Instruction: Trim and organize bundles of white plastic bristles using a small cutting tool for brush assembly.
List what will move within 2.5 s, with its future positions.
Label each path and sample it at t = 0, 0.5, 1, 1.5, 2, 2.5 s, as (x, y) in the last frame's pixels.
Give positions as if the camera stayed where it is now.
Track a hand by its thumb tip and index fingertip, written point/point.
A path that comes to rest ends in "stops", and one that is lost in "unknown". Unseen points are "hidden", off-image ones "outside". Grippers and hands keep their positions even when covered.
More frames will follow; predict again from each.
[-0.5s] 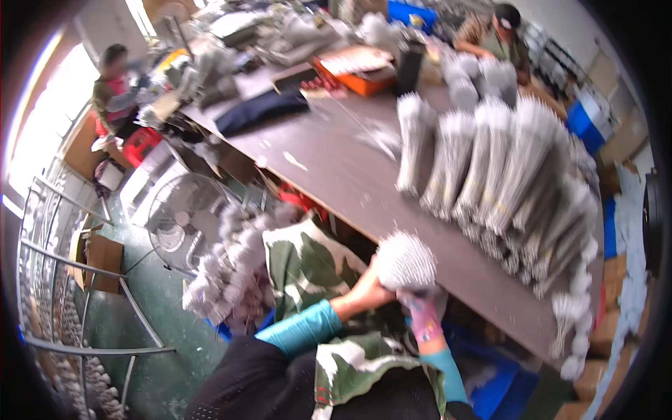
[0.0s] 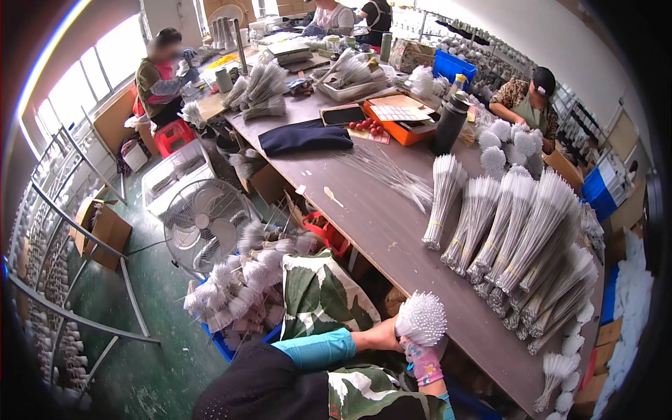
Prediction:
bundle of white bristle brushes: (421, 319) (412, 318) (409, 326) (412, 325) stops
small blue thread snips: hidden hidden (452, 348) (443, 341) (443, 339) (429, 353)
left hand: (405, 351)/(417, 315) (407, 328)/(410, 317) (402, 334)/(405, 324) (402, 334)/(404, 323) (400, 333)/(403, 322) (407, 335)/(408, 314)
right hand: (403, 337)/(422, 321) (404, 343)/(408, 328) (464, 332)/(437, 343) (446, 339)/(441, 352) (445, 339)/(447, 355) (438, 348)/(433, 359)

